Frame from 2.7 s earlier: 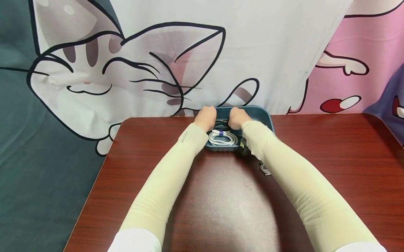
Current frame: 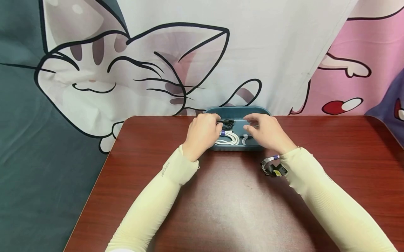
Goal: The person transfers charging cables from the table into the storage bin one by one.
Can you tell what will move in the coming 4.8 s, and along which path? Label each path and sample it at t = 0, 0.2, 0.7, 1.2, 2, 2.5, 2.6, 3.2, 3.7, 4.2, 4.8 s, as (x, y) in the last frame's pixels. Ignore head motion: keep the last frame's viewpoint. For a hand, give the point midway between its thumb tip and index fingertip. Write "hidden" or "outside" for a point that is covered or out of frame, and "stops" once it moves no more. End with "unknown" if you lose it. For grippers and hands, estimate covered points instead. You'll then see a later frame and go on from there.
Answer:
left hand: (221, 120) (222, 124) (225, 132) (230, 142) (243, 153) (251, 158) (252, 159) (256, 165) (259, 170) stops
right hand: (245, 123) (248, 125) (255, 131) (264, 138) (274, 147) (279, 150) (279, 150) (281, 155) (280, 157) (281, 159) (283, 163)

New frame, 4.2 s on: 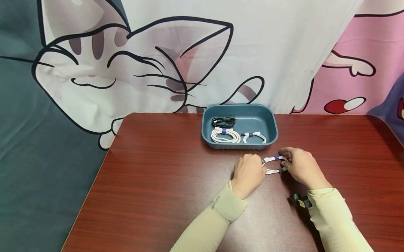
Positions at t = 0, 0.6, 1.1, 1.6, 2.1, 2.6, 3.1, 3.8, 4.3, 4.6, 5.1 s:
white coiled cable with purple and gray ties: (275, 165) (274, 166) (274, 165) (274, 164) (273, 163) (272, 162) (271, 160) (270, 158) (269, 156) (268, 155) (264, 153)
left hand: (262, 170) (261, 170) (262, 168) (261, 167) (261, 164) (261, 160) (259, 156) (259, 154) (258, 152) (256, 151) (253, 149)
right hand: (282, 158) (285, 162) (284, 161) (285, 161) (283, 160) (283, 160) (282, 159) (281, 157) (281, 155) (279, 155) (276, 152)

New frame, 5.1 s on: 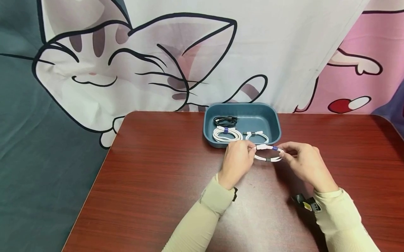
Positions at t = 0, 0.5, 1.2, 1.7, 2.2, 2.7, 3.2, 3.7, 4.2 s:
white coiled cable with purple and gray ties: (268, 153) (266, 149) (265, 144) (263, 141) (263, 137) (262, 133) (261, 129) (260, 125) (259, 120)
left hand: (256, 149) (255, 145) (251, 139) (250, 136) (250, 134) (248, 131) (246, 127) (246, 119) (244, 114)
right hand: (279, 152) (278, 147) (277, 142) (276, 138) (276, 135) (275, 130) (274, 127) (272, 122) (270, 117)

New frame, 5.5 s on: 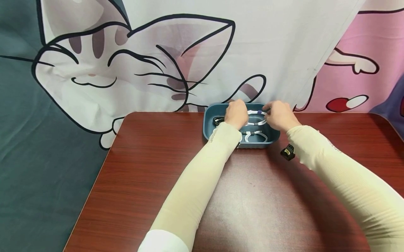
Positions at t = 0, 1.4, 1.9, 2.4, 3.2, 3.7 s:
right hand: (265, 112) (261, 124) (259, 125) (257, 125) (254, 120) (253, 118)

